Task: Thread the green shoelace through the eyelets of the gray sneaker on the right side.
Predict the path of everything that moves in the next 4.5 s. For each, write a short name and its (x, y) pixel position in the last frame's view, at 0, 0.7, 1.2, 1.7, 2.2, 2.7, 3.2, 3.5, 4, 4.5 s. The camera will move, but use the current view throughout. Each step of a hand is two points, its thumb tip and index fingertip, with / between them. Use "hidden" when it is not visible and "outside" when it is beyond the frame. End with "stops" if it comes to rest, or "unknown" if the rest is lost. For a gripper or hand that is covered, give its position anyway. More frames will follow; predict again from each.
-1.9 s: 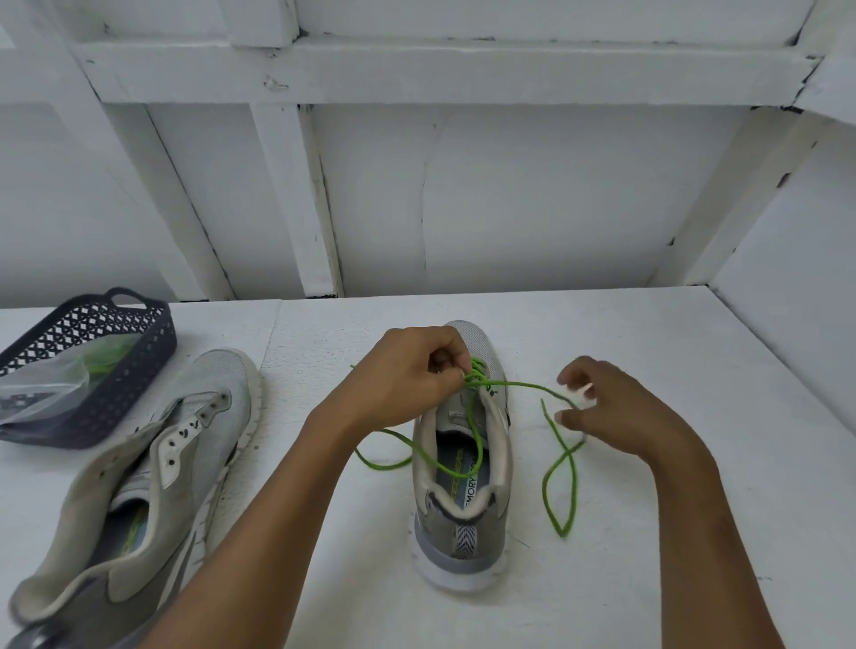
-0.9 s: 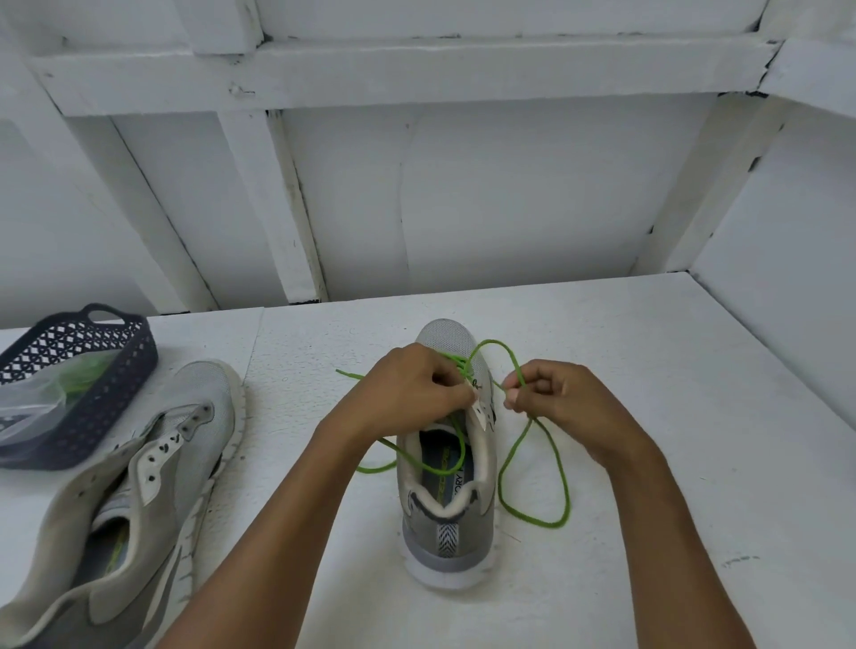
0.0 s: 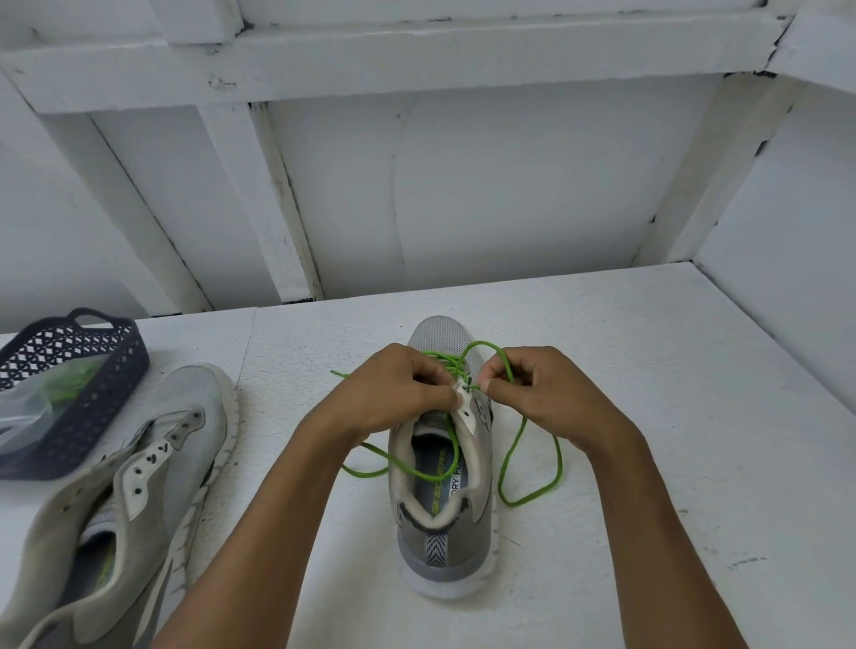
green shoelace: (465, 367) (462, 364) (460, 359) (430, 376) (421, 377) (417, 374) (425, 381) (427, 381) (439, 386) (425, 381)
left hand: (460, 399)/(457, 402) (461, 383)/(446, 408) (432, 376)/(427, 385) (395, 346)/(393, 368) (281, 274)/(283, 291) (333, 306)/(335, 338) (368, 336)/(363, 346) (385, 406)/(380, 424) (428, 385)/(427, 399) (399, 510)/(399, 504)
right hand: (480, 381)/(478, 390) (482, 371)/(482, 383) (451, 391)/(479, 341) (466, 385)/(488, 401) (484, 389)/(496, 404) (477, 388)/(497, 403) (470, 387)/(489, 394) (470, 384)/(466, 375) (491, 410)/(498, 442) (438, 406)/(471, 455)

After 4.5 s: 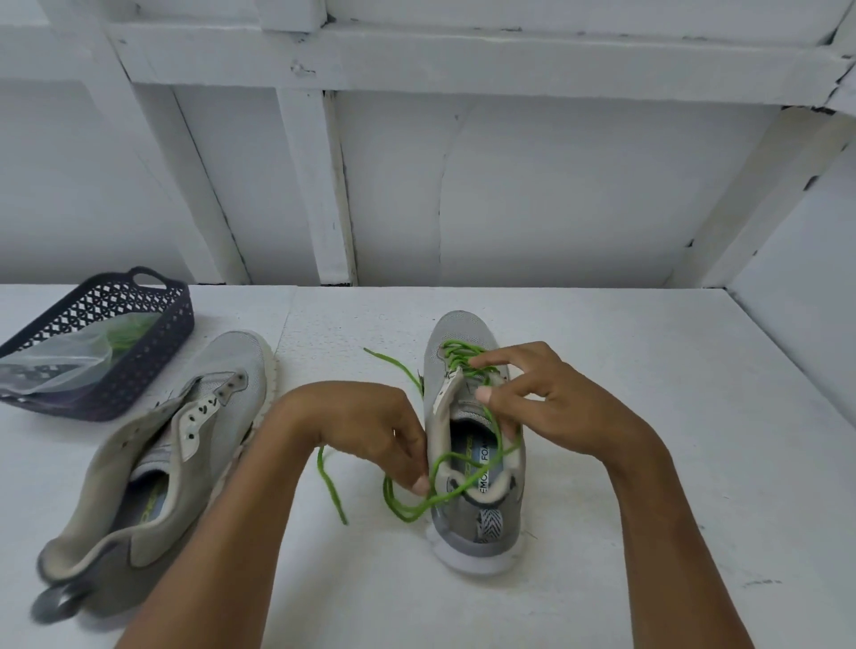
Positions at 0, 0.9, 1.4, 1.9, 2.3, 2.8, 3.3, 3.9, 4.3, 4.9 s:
green shoelace: (464, 368) (470, 367) (467, 365) (455, 363) (465, 354) (463, 352) (467, 355) (458, 344) (461, 352) (461, 351)
left hand: (428, 486)/(428, 481) (407, 330)/(404, 351) (380, 298)/(396, 314) (418, 337)/(420, 364) (389, 308)/(395, 326) (425, 321)/(433, 341) (396, 343)/(399, 360) (426, 353)/(430, 336) (437, 363)/(435, 349) (440, 374)/(436, 363)
right hand: (475, 392)/(505, 441) (533, 407)/(537, 409) (503, 381)/(502, 347) (436, 335)/(420, 296) (532, 293)/(522, 299) (471, 316)/(468, 328) (588, 277)/(570, 286) (444, 349)/(482, 383) (457, 374)/(460, 385) (453, 390)/(450, 380)

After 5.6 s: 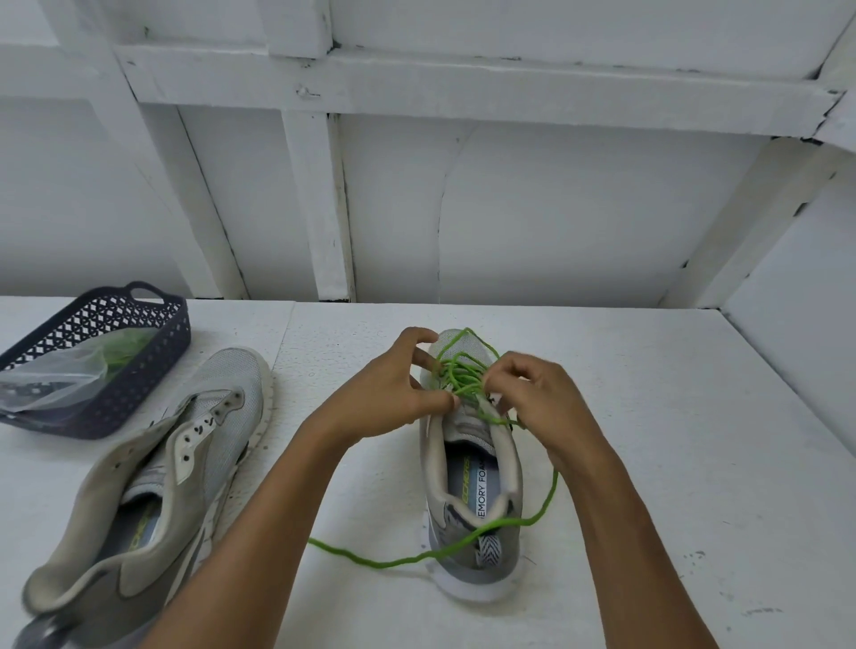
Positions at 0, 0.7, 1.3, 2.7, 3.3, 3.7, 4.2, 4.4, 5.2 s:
green shoelace: (464, 377) (467, 383) (466, 383) (506, 385) (527, 455) (467, 384) (466, 384) (468, 384) (525, 379)
left hand: (458, 397)/(445, 338) (448, 400)/(430, 328) (446, 401)/(426, 327) (486, 462)/(529, 415) (506, 436)/(518, 437) (344, 300)/(347, 297) (362, 450)/(410, 404) (408, 411)/(447, 365) (517, 382)/(494, 368)
right hand: (489, 381)/(484, 393) (520, 373)/(526, 395) (562, 350)/(569, 368) (561, 356)/(550, 378) (558, 359)/(545, 378) (577, 361)/(563, 378) (564, 386)/(554, 399) (573, 356)/(552, 374) (551, 336)/(537, 341)

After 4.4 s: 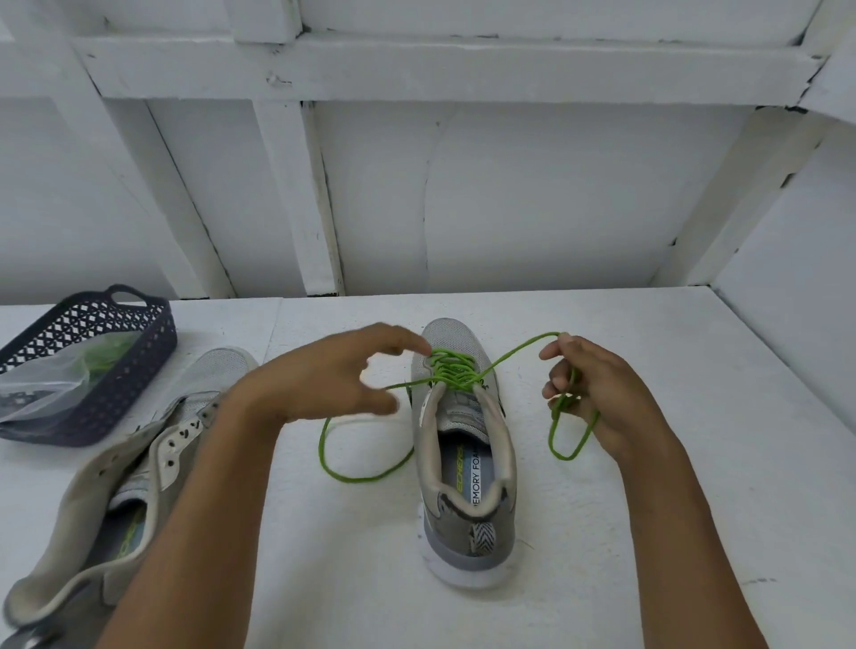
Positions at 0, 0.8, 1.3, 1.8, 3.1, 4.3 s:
green shoelace: (457, 372) (514, 363) (473, 377) (470, 373) (471, 369) (472, 376)
left hand: (397, 402)/(434, 353) (505, 367)/(481, 354) (466, 352)/(463, 350) (455, 350)/(454, 353) (476, 404)/(470, 399) (479, 397)/(470, 380)
right hand: (561, 338)/(541, 358) (538, 319)/(524, 325) (540, 343)/(533, 355) (529, 501)/(511, 480) (499, 393)/(486, 397) (475, 394)/(481, 394)

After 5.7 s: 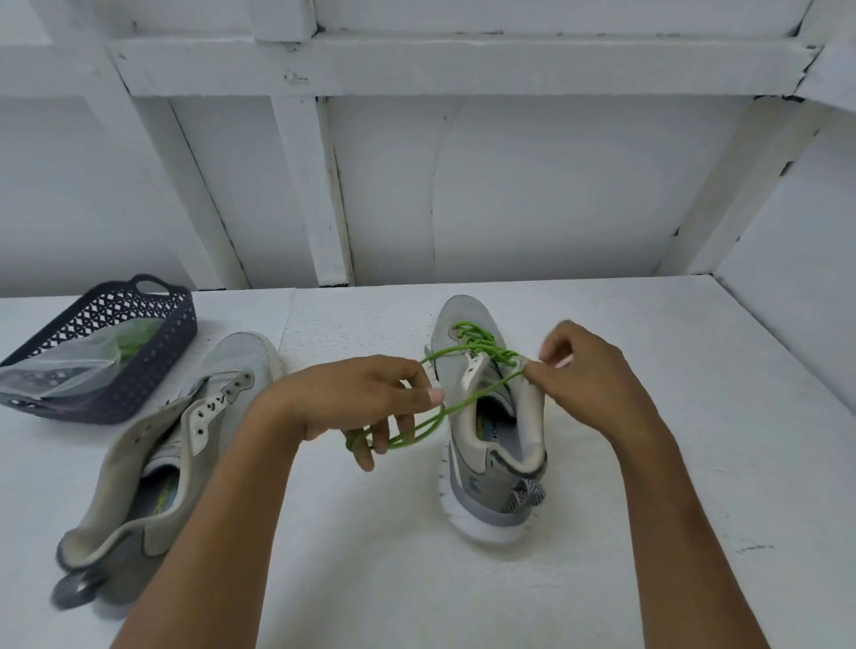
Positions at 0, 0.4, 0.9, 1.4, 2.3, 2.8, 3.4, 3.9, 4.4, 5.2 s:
left hand: (446, 394)/(434, 406) (412, 389)/(398, 361) (399, 366)/(387, 354) (434, 434)/(420, 431) (381, 397)/(383, 399) (440, 411)/(438, 402) (396, 344)/(431, 331) (431, 358)/(439, 356) (434, 354)/(447, 363) (452, 358)/(460, 347)
right hand: (529, 365)/(539, 365) (465, 391)/(463, 394) (530, 376)/(579, 427) (481, 358)/(497, 383) (487, 367)/(493, 382) (503, 365)/(507, 381) (480, 370)/(476, 380) (469, 373)/(459, 366) (455, 374)/(455, 366) (504, 346)/(499, 355)

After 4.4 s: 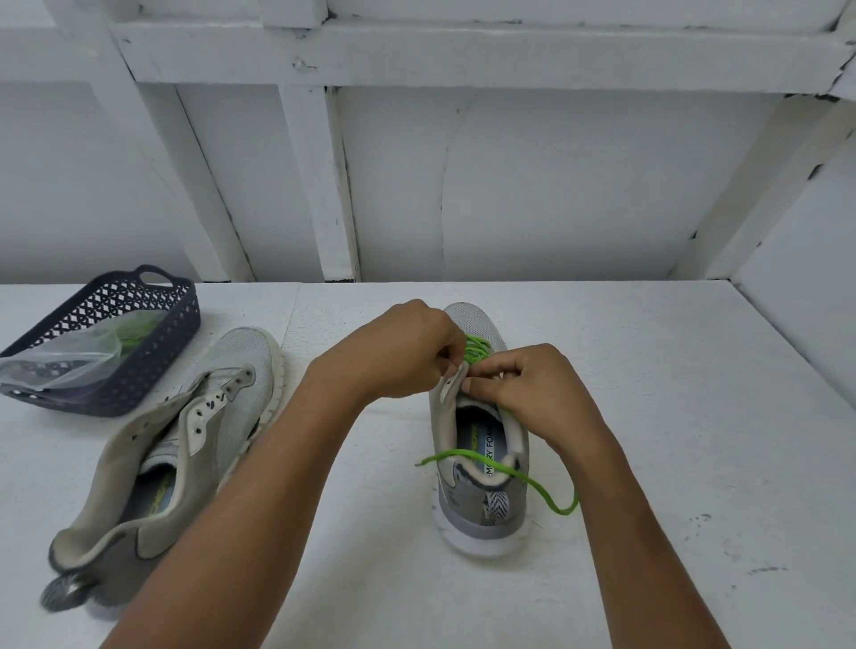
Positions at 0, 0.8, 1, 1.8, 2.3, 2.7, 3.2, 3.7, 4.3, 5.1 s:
green shoelace: (476, 351) (479, 357) (481, 358) (478, 361) (502, 397) (507, 384) (485, 360) (478, 362) (475, 361) (491, 362)
left hand: (439, 358)/(452, 366) (458, 362)/(466, 351) (456, 361)/(466, 349) (458, 359)/(454, 314) (478, 368)/(480, 356) (521, 462)/(492, 458) (409, 311)/(403, 320) (398, 369)/(377, 362) (431, 382)/(429, 398) (475, 343)/(481, 345)
right hand: (460, 379)/(461, 371) (513, 352)/(507, 362) (585, 316)/(596, 328) (544, 394)/(544, 404) (514, 424)/(526, 424) (527, 378)/(534, 388) (537, 360)/(528, 377) (531, 358)/(529, 382) (533, 363)/(533, 379) (567, 405)/(578, 413)

